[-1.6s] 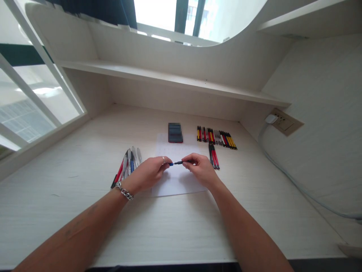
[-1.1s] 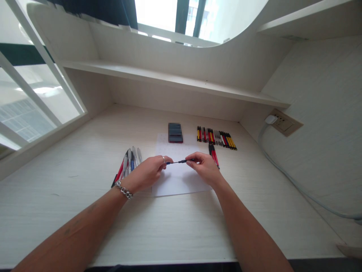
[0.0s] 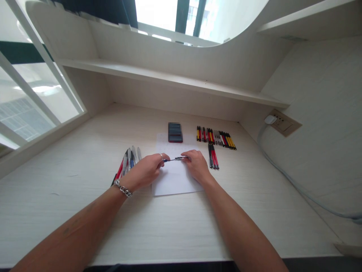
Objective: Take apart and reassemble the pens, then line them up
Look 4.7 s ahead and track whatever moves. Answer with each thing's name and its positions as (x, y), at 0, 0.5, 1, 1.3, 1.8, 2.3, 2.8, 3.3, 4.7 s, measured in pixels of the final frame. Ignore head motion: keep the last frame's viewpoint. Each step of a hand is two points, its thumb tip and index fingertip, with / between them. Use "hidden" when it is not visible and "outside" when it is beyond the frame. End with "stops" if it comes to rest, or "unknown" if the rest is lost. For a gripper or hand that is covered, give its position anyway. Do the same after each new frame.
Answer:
blue pen (barrel): (165, 161) (163, 161) (163, 161) (164, 162) (161, 157) (166, 160) (172, 169) (168, 166) (176, 168)
thin ink refill: (172, 159) (172, 160) (172, 159) (174, 161) (183, 160) (181, 164) hidden hidden (180, 164)
left hand: (162, 163)/(170, 162) (161, 163)/(168, 162) (160, 162)/(167, 161) (162, 164)/(169, 163) (161, 159)/(166, 155) (165, 160)/(169, 160) (171, 168)/(174, 170) (168, 167)/(173, 168) (173, 172)/(176, 169)
right hand: (185, 158)/(181, 155) (186, 158)/(183, 159) (185, 161)/(182, 163) (185, 158)/(182, 158) (194, 160)/(191, 161) (189, 160)/(187, 160) (175, 162)/(172, 170) (172, 168)/(169, 171) (188, 167)/(186, 167)

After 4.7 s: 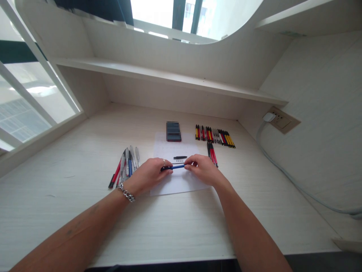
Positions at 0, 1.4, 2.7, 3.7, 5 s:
blue pen (barrel): (174, 167) (175, 171) (169, 159) (169, 164) (168, 158)
left hand: (172, 171)/(174, 168) (166, 162)/(166, 164) (169, 165)/(170, 166) (170, 169)/(172, 168) (169, 164)/(170, 164)
right hand: (186, 166)/(184, 166) (186, 170)/(184, 169) (186, 164)/(183, 164) (181, 160)/(178, 157) (189, 158)/(187, 158)

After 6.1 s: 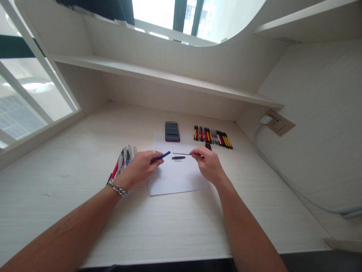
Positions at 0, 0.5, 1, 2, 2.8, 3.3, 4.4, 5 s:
blue pen (barrel): (162, 156) (162, 158) (165, 162) (163, 161) (164, 162) (162, 160) (162, 161) (167, 163)
black pen grip section: (179, 158) (179, 158) (179, 158) (179, 158) (179, 158) (180, 156) (188, 154) (182, 160)
thin ink refill: (183, 154) (182, 155) (179, 158) (180, 156) (177, 159) (175, 156) (176, 157) hidden
left hand: (163, 160)/(166, 159) (162, 162)/(166, 160) (165, 166)/(170, 165) (162, 164)/(166, 163) (162, 165)/(168, 164) (161, 164)/(165, 163) (160, 164)/(165, 163) (164, 167)/(171, 163)
right hand: (195, 154)/(190, 155) (196, 154)/(190, 155) (186, 153)/(182, 153) (193, 153)/(189, 153) (182, 161)/(178, 153) (183, 157)/(180, 157) (193, 156)/(188, 154) (185, 160)/(179, 160)

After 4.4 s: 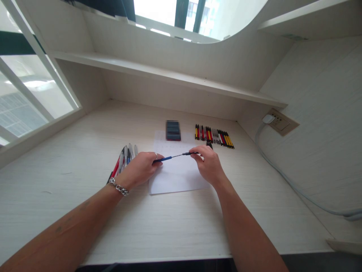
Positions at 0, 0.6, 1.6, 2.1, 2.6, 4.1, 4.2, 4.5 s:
blue pen (barrel): (163, 159) (168, 162) (169, 161) (169, 160) (170, 161) (171, 162) (171, 163) (175, 157)
black pen grip section: (189, 153) (183, 159) (183, 159) (183, 160) (182, 160) (159, 160) (159, 161) (159, 157)
right hand: (194, 155)/(189, 153) (186, 159)/(180, 159) (186, 160)/(184, 158) (183, 162)/(182, 159) (182, 162)/(180, 159) (183, 162)/(181, 170) (182, 162)/(181, 171) (187, 157)/(186, 165)

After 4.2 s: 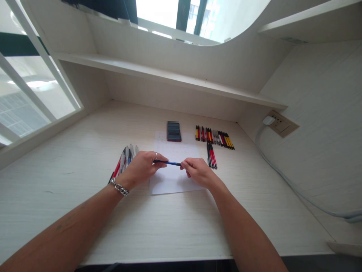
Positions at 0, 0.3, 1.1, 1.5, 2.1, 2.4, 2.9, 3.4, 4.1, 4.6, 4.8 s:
blue pen (barrel): (172, 163) (175, 158) (216, 151) (218, 152) (203, 158) (198, 153) (192, 157) (179, 151) (183, 150) (181, 156) (181, 158)
black pen grip section: (160, 162) (160, 157) (207, 166) (205, 167) (194, 166) (185, 155) (179, 156) (168, 152) (170, 150) (170, 159) (169, 160)
left hand: (165, 164)/(169, 162) (166, 161)/(167, 157) (168, 163)/(167, 159) (165, 169)/(166, 167) (167, 177)/(170, 176) (166, 178)/(169, 177) (166, 179)/(162, 179) (165, 179)/(163, 177) (166, 175)/(163, 175) (166, 160)/(166, 163) (165, 161)/(165, 163)
right hand: (183, 163)/(181, 171) (187, 158)/(186, 166) (227, 137)/(215, 156) (231, 137)/(217, 153) (213, 140)/(202, 152) (203, 143)/(193, 150) (182, 153)/(181, 154) (169, 152)/(168, 153) (171, 149)/(171, 150) (180, 150)/(178, 156) (192, 147)/(189, 153)

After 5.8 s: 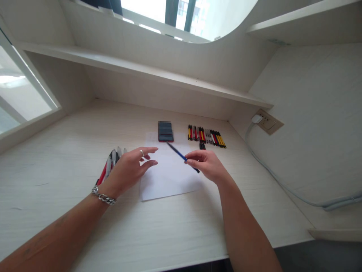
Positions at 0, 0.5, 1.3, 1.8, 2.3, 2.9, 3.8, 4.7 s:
blue pen (barrel): (183, 157) (212, 153) (210, 155) stops
black pen grip section: (173, 148) (209, 145) hidden hidden (207, 148) stops
silver-white pen: (125, 151) (125, 151) (125, 151) (125, 151) (127, 165) (128, 153) (168, 165) (167, 163)
left hand: (156, 162)/(157, 151) (158, 165)/(158, 161) (159, 166)/(159, 163) (125, 149)/(124, 147) (133, 159)/(124, 165) (131, 156)/(123, 165) (158, 162)/(161, 159) (159, 165)/(162, 165)
right hand: (188, 161)/(184, 159) (213, 156)/(212, 155) (209, 155)/(208, 152) (208, 147)/(207, 146) (178, 161)/(174, 162) (179, 162)/(175, 163) (182, 161)/(178, 161) (177, 163)/(174, 162)

